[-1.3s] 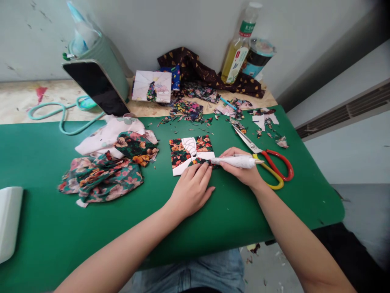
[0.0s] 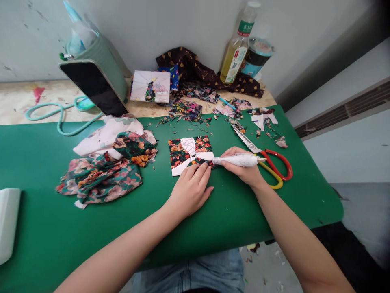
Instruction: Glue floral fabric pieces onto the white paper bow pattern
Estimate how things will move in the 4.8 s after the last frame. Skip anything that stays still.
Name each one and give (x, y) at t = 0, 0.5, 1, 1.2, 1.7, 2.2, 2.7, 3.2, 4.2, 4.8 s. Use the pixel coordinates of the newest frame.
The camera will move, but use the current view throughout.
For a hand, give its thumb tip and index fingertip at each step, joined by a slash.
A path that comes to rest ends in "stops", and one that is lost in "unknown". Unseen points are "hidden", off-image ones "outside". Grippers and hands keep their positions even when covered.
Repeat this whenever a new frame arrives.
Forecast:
right hand: (220, 162)/(226, 162) (220, 162)/(226, 162) (219, 163)/(224, 162) (219, 162)/(223, 162) (219, 162)/(223, 160) (216, 163)/(218, 160) (217, 162)/(220, 160) stops

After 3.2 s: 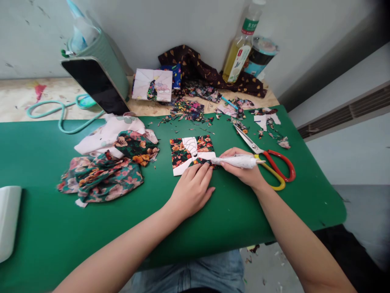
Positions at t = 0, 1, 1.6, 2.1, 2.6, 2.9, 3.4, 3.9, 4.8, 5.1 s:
white glue tube: (238, 162) (239, 162) (240, 161) (239, 163) (242, 160) (243, 161) (247, 156) (251, 153) (245, 168) (243, 169)
left hand: (214, 188)/(212, 169) (214, 188)/(212, 169) (213, 188)/(212, 169) (214, 188)/(212, 169) (214, 188)/(212, 169) (213, 188)/(212, 169) (214, 189)/(212, 168) (209, 182)/(209, 158) (202, 172)/(199, 151) (202, 171)/(199, 151)
right hand: (220, 163)/(224, 162) (220, 163)/(225, 163) (220, 162)/(224, 161) (220, 164)/(224, 163) (223, 162)/(228, 161) (223, 162)/(229, 162) (227, 159)/(232, 158) (236, 156)/(242, 156) (235, 182)/(234, 177) (234, 183)/(233, 177)

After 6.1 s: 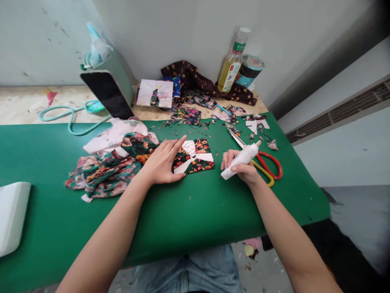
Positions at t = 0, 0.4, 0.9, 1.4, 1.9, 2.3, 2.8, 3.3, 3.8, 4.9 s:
white glue tube: (241, 160) (259, 151) (254, 152) (238, 156) (239, 156) (243, 151) (238, 139) (222, 145) (218, 148) (218, 149)
paper bow pattern card with floral fabric: (193, 157) (193, 151) (195, 153) (200, 158) stops
left hand: (185, 175)/(185, 137) (179, 176)/(161, 123) (181, 178)/(165, 125) (189, 181)/(184, 136) (190, 184)/(188, 139) (190, 183)/(191, 142) (197, 181)/(199, 147) (202, 192)/(207, 178) (200, 190)/(205, 177) (200, 188)/(204, 176)
right hand: (231, 170)/(231, 166) (252, 153)/(252, 153) (247, 156)/(246, 155) (225, 154)/(224, 158) (224, 157)/(226, 157) (227, 149)/(227, 152) (220, 141)/(223, 137) (209, 153)/(215, 145) (207, 156)/(212, 149) (206, 158)/(212, 150)

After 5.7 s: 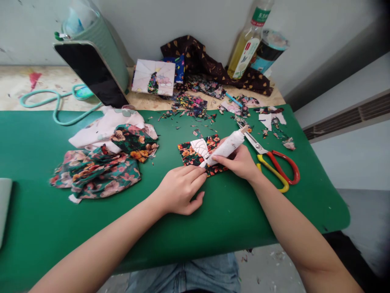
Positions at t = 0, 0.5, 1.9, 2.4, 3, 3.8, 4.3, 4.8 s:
left hand: (203, 192)/(208, 178) (204, 193)/(209, 177) (199, 181)/(210, 176) (200, 181)/(209, 176) (200, 181)/(209, 176) (200, 182)/(209, 175) (200, 185)/(209, 176) (198, 188)/(209, 178)
right hand: (211, 158)/(218, 149) (212, 157)/(219, 147) (215, 149)/(221, 138) (214, 150)/(221, 141) stops

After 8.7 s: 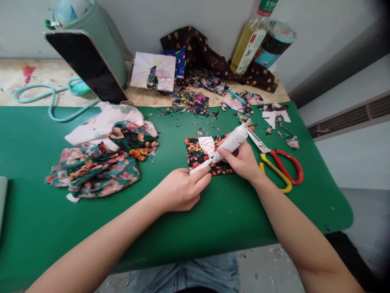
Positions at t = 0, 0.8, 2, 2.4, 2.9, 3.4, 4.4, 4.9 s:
white glue tube: (230, 143) (231, 143) (233, 142) (233, 142) (231, 144) (247, 133) stops
left hand: (198, 188)/(207, 179) (199, 188)/(208, 178) (199, 188)/(207, 179) (199, 187)/(207, 178) (199, 187)/(207, 179) (201, 183)/(212, 164) (199, 176)/(197, 137) (200, 176)/(195, 136)
right hand: (217, 149)/(223, 142) (218, 150)/(221, 144) (219, 150)/(223, 142) (219, 149)/(223, 141) (217, 150)/(221, 142) (234, 135)/(239, 131) stops

